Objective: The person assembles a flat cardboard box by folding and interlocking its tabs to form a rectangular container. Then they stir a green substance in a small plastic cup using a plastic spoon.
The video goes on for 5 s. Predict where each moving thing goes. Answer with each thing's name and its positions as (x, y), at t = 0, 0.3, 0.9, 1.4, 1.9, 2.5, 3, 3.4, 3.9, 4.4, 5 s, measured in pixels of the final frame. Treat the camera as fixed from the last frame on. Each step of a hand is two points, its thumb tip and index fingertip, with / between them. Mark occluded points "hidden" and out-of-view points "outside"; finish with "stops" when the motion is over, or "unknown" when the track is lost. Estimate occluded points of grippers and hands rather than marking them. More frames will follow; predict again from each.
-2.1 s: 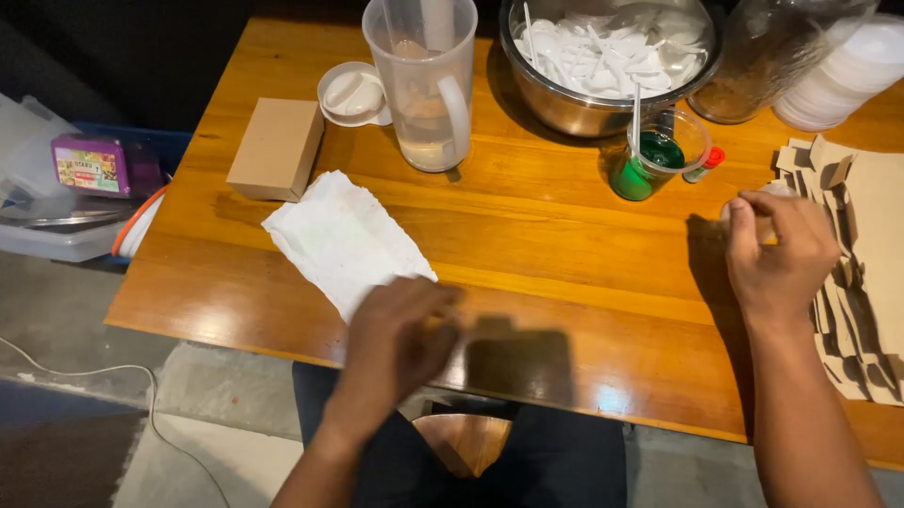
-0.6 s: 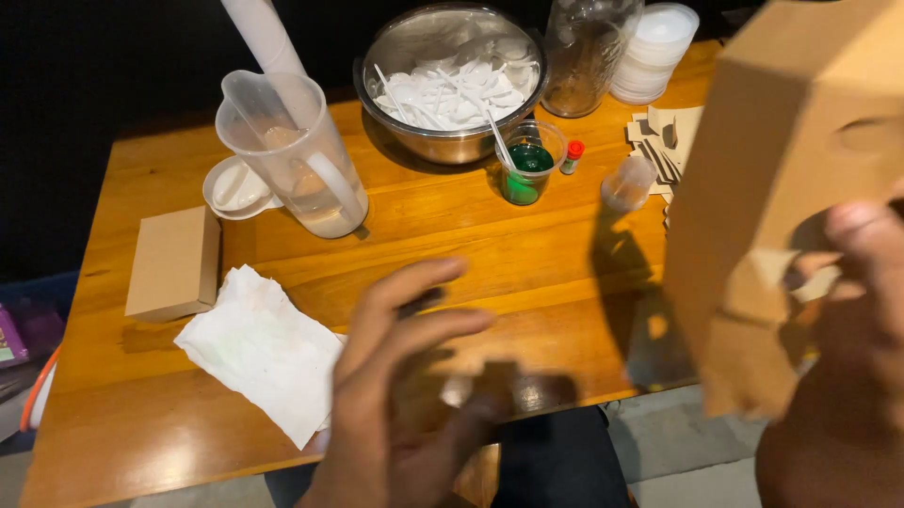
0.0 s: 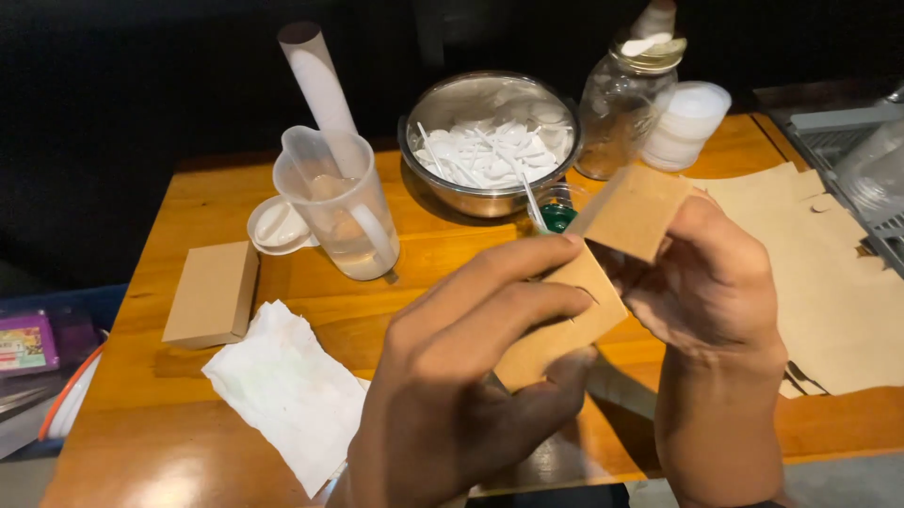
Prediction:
brown cardboard box blank with tabs: (600, 268) (572, 242) (561, 197) (580, 186) (573, 187) (580, 183) (579, 191) (582, 203) (590, 204) (614, 195) (525, 218)
left hand: (574, 342)/(577, 304) (546, 351)/(564, 303) (486, 232)/(491, 234) (515, 218)/(520, 213) (511, 207)/(516, 203) (529, 210)/(529, 196) (567, 239)/(544, 195) (556, 242)/(543, 209) (584, 251)/(566, 164) (598, 263)/(603, 167) (405, 170)/(392, 106)
right hand: (670, 193)/(614, 207) (644, 201)/(594, 230) (559, 229)/(568, 207) (560, 224)/(583, 239) (565, 220)/(575, 234) (558, 226)/(575, 225) (582, 220)/(580, 194) (559, 229)/(564, 249) (583, 228)/(582, 216) (582, 218)/(573, 179) (751, 154)/(813, 91)

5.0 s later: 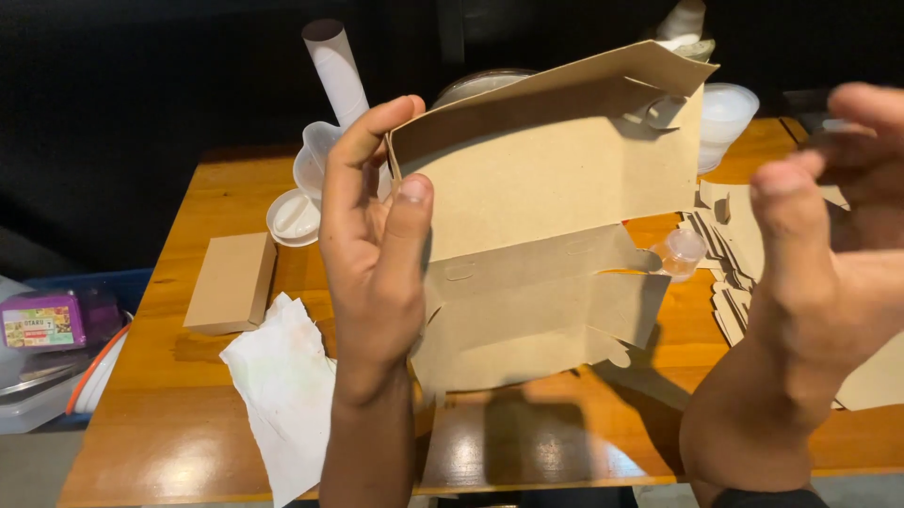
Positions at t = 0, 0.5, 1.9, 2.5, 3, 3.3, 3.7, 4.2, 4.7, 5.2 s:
brown cardboard box blank with tabs: (537, 226) (620, 251) (512, 204) (496, 196) (496, 202) (486, 207) (485, 201) (529, 204) (550, 198) (530, 235)
left hand: (417, 176)/(407, 112) (530, 277)/(539, 285) (591, 254)/(574, 246) (586, 251)/(581, 256) (600, 247)/(592, 244) (588, 241)/(584, 246) (586, 247)/(582, 250) (592, 278)/(558, 240) (542, 251)/(544, 249) (486, 219)/(493, 256)
right hand: (775, 168)/(844, 105) (730, 221)/(741, 217) (624, 251)/(640, 235) (622, 243)/(623, 241) (609, 236)/(625, 244) (601, 242)/(631, 226) (600, 246)/(623, 237) (582, 262)/(590, 234) (569, 243)/(634, 244) (634, 343)/(578, 315)

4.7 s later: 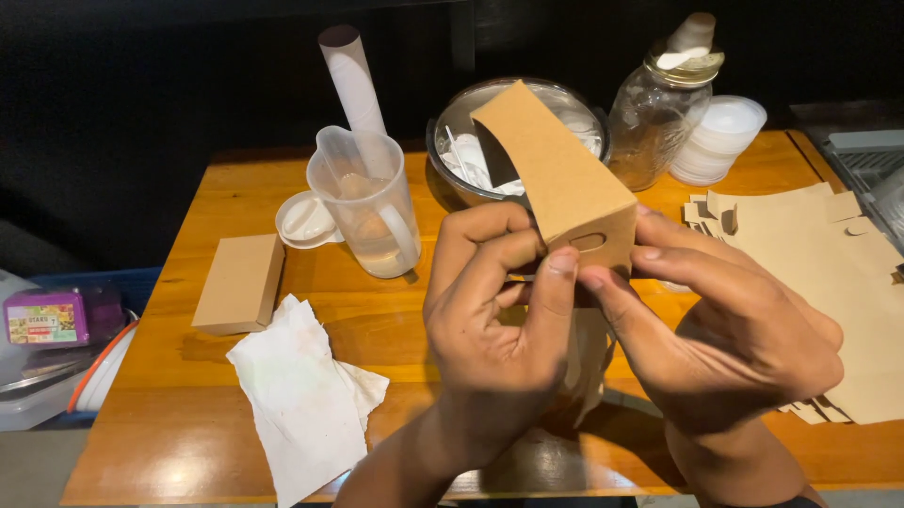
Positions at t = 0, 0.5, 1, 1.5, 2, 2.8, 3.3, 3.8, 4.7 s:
brown cardboard box blank with tabs: (568, 205) (548, 241) (560, 217) (634, 189) (521, 259) (500, 216) (513, 234) (503, 229) (501, 244)
left hand: (561, 256)/(562, 255) (506, 224)/(510, 261) (577, 300)/(550, 219) (602, 284)/(613, 278) (610, 281)/(601, 259) (598, 253)/(590, 255) (590, 258)/(561, 258) (591, 252)/(552, 248) (566, 252)/(545, 228)
right hand: (584, 249)/(650, 251) (652, 349)/(594, 320) (606, 280)/(619, 274) (665, 334)/(714, 294) (668, 238)/(665, 229) (640, 229)/(713, 212) (638, 212)/(727, 200) (628, 220)/(719, 196) (643, 223)/(692, 187)

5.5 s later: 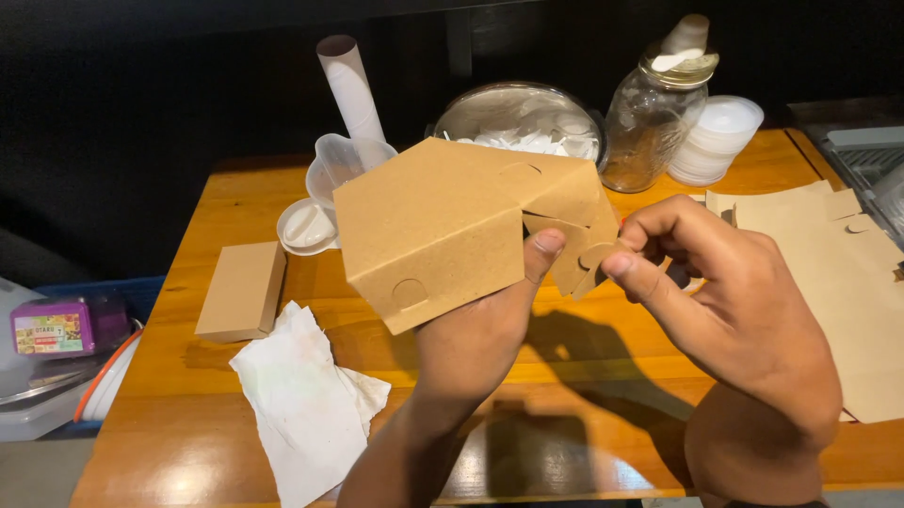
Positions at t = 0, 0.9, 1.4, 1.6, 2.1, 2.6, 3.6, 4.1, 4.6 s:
brown cardboard box blank with tabs: (473, 229) (480, 258) (481, 257) (482, 254) (472, 251) (471, 249) (475, 266) (511, 278) (530, 207)
left hand: (553, 234)/(529, 202) (571, 248)/(556, 220) (574, 255)/(550, 213) (572, 250)/(552, 211) (574, 245)/(579, 231) (571, 256)/(573, 230) (594, 273)/(589, 263) (590, 267)/(581, 229) (612, 424)/(630, 295)
right hand: (617, 262)/(633, 261) (622, 242)/(657, 251) (608, 242)/(647, 249) (613, 238)/(651, 248) (612, 251)/(639, 237) (609, 259)/(634, 248) (619, 236)/(629, 233) (656, 230)/(663, 223) (596, 296)/(629, 154)

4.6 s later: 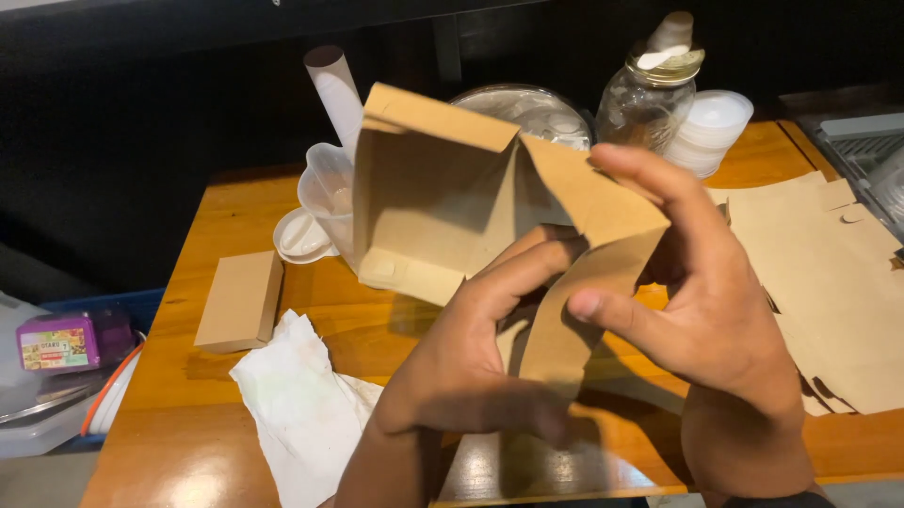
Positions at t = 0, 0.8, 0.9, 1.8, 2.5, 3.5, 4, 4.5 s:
brown cardboard box blank with tabs: (508, 212) (464, 210) (471, 211) (598, 239) (559, 254) (559, 232) (546, 215) (548, 265)
left hand: (585, 428)/(610, 296) (646, 427)/(611, 252) (656, 407)/(624, 282) (668, 366)/(667, 350) (625, 308)/(606, 285) (595, 273)/(601, 257) (571, 252)/(577, 237) (541, 237)/(534, 205)
right hand: (578, 298)/(607, 155) (622, 303)/(663, 222) (650, 271)/(681, 203) (801, 369)/(787, 337) (636, 305)/(660, 285) (623, 239)/(672, 216) (626, 221)/(703, 169) (610, 272)/(615, 249)

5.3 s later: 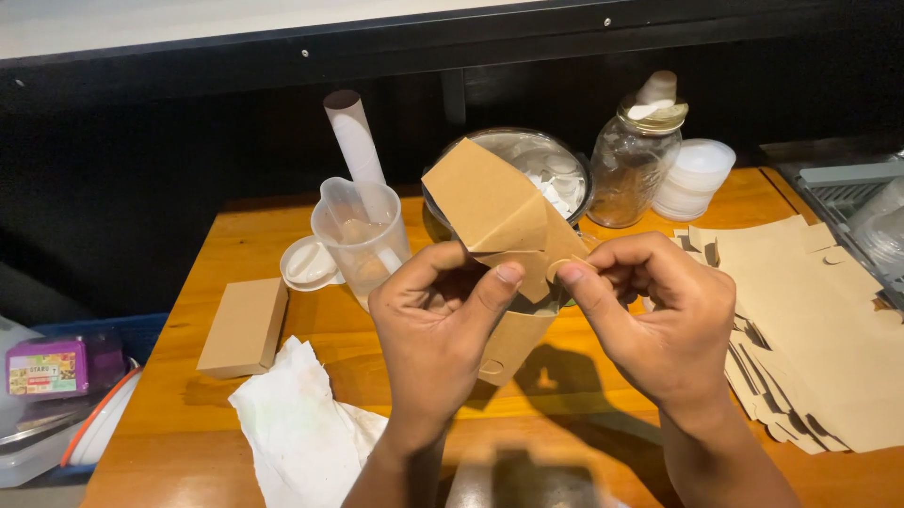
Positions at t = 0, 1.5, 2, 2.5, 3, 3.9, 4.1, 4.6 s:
brown cardboard box blank with tabs: (511, 247) (525, 251) (582, 269) (644, 235) (628, 253) (649, 255) (656, 257) (682, 251)
left hand: (518, 265)/(505, 265) (533, 271)/(517, 260) (554, 344)/(601, 394) (475, 410)/(329, 209) (600, 406)/(499, 209) (607, 384)/(605, 238) (628, 391)/(548, 213) (663, 392)/(623, 234)
right hand: (564, 264)/(589, 274) (577, 271)/(595, 269) (763, 241)/(670, 155) (821, 262)/(781, 125) (748, 257)/(747, 153) (678, 266)/(758, 150) (697, 257)/(775, 144) (694, 251)/(774, 144)

